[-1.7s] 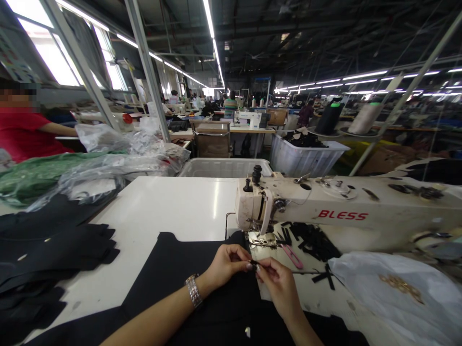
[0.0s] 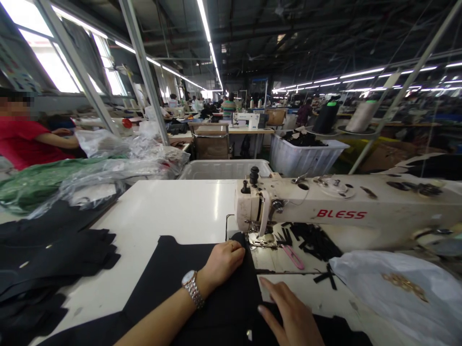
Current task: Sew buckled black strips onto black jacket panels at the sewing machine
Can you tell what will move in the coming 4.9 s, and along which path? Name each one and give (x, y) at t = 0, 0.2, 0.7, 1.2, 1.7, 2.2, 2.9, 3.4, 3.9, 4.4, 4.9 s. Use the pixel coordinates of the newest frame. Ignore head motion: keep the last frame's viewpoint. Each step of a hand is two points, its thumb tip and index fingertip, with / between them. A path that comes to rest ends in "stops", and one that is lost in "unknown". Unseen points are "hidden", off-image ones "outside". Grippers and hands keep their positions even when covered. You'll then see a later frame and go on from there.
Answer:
black jacket panel: (207, 322) (208, 319) (208, 313) (209, 313) (210, 307) (209, 308) (209, 307) (208, 310) (208, 310) (192, 313) (101, 335)
left hand: (243, 254)/(244, 258) (244, 251)/(240, 258) (241, 255)/(245, 254) (240, 253)/(242, 253) (242, 243)/(244, 242) (241, 242)/(244, 241) (241, 242)/(245, 241) (240, 241)/(245, 240) (239, 242)/(245, 241) (228, 241)/(233, 240) (107, 226)/(116, 222)
right hand: (263, 300)/(257, 280) (261, 312)/(255, 291) (264, 313)/(257, 291) (263, 310)/(258, 290) (265, 311)/(259, 290) (263, 311)/(257, 291) (265, 312)/(257, 292) (263, 312)/(256, 294) (263, 312)/(258, 294) (242, 301)/(238, 272) (142, 194)/(124, 196)

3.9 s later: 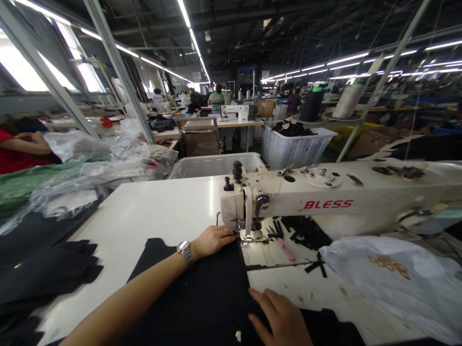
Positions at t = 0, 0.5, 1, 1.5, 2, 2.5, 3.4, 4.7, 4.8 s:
black jacket panel: (196, 317) (180, 322) outside (136, 157) hidden hidden hidden hidden hidden
black jacket panel: (22, 269) (22, 269) (22, 269) outside outside outside outside (173, 320) (173, 320)
left hand: (229, 241)/(236, 239) (218, 241)/(224, 239) (80, 239)/(92, 233) outside outside outside (230, 282)/(238, 259) (261, 279)/(264, 280) (260, 278)/(264, 280)
right hand: (255, 310)/(250, 292) (234, 301)/(229, 272) (82, 208)/(56, 213) (171, 130)/(178, 112) (190, 270)/(189, 256) (213, 288)/(210, 273) (266, 258)/(259, 252) (304, 274)/(300, 275) (316, 271)/(310, 270)

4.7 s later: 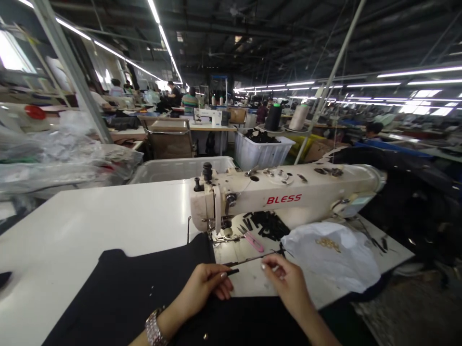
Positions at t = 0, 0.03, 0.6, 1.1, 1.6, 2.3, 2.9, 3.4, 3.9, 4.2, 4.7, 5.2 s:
short black strip: (232, 272) (232, 271) (232, 269) (231, 268) (226, 265) (223, 271) (221, 273) (219, 273) (221, 271) (220, 271) (221, 277) (219, 269)
small gold buckle: hidden hidden hidden (302, 247) (233, 265) (226, 271) (224, 272) (221, 274) (222, 271) (220, 271) (222, 279) (222, 271)
left hand: (231, 272)/(235, 275) (230, 272)/(235, 274) (230, 270)/(234, 269) (227, 267)/(230, 269) (224, 265)/(225, 270) (225, 270)/(220, 274) (220, 270)/(215, 272) (224, 271)/(221, 275) (223, 274)/(218, 273) (223, 274)/(219, 275) (221, 281)/(219, 276) (219, 273)/(213, 272)
right hand: (268, 261)/(265, 263) (277, 257)/(273, 258) (317, 238)/(317, 234) (301, 248)/(300, 249) (232, 264)/(233, 264) (227, 270)/(227, 259) (222, 282)/(223, 272) (222, 277)/(218, 274) (222, 274)/(224, 272) (222, 276)/(222, 273) (220, 277)/(226, 277) (222, 272)/(221, 275)

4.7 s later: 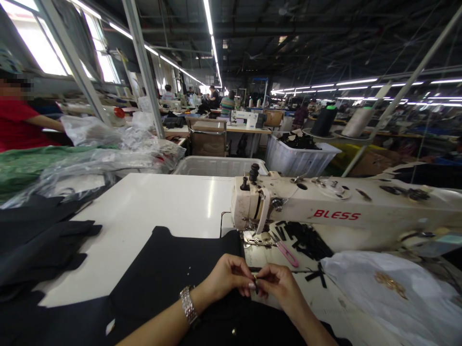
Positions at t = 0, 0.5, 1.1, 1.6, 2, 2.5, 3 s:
short black strip: (255, 281) (253, 271) (254, 273) (254, 276) (256, 277) (261, 275) (255, 273)
small gold buckle: (256, 283) (256, 275) (255, 277) (256, 278) (257, 278) (256, 275) (255, 272)
left hand: (256, 285)/(252, 278) (254, 276)/(246, 273) (255, 278)/(244, 264) (256, 279)/(245, 271) (257, 281)/(249, 274) (255, 282)/(263, 278) (253, 275)/(254, 274)
right hand: (254, 280)/(258, 282) (257, 275)/(254, 278) (257, 276)/(257, 284) (256, 274)/(255, 284) (257, 273)/(257, 284) (261, 270)/(263, 284) (260, 276)/(256, 272)

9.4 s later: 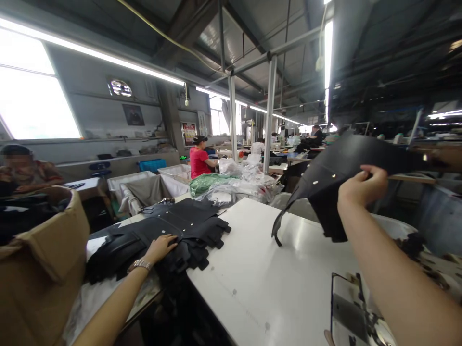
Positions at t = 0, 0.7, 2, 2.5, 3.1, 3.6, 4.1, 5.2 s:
black jacket panel: (170, 224) (168, 228) (166, 228) (196, 258) (258, 335) outside outside (307, 328)
left hand: (175, 244)/(178, 238) (175, 244)/(177, 245) (168, 216)/(169, 218) (221, 304)/(216, 311) outside outside outside outside
right hand: (362, 173)/(359, 164) (326, 309)/(323, 296) unknown

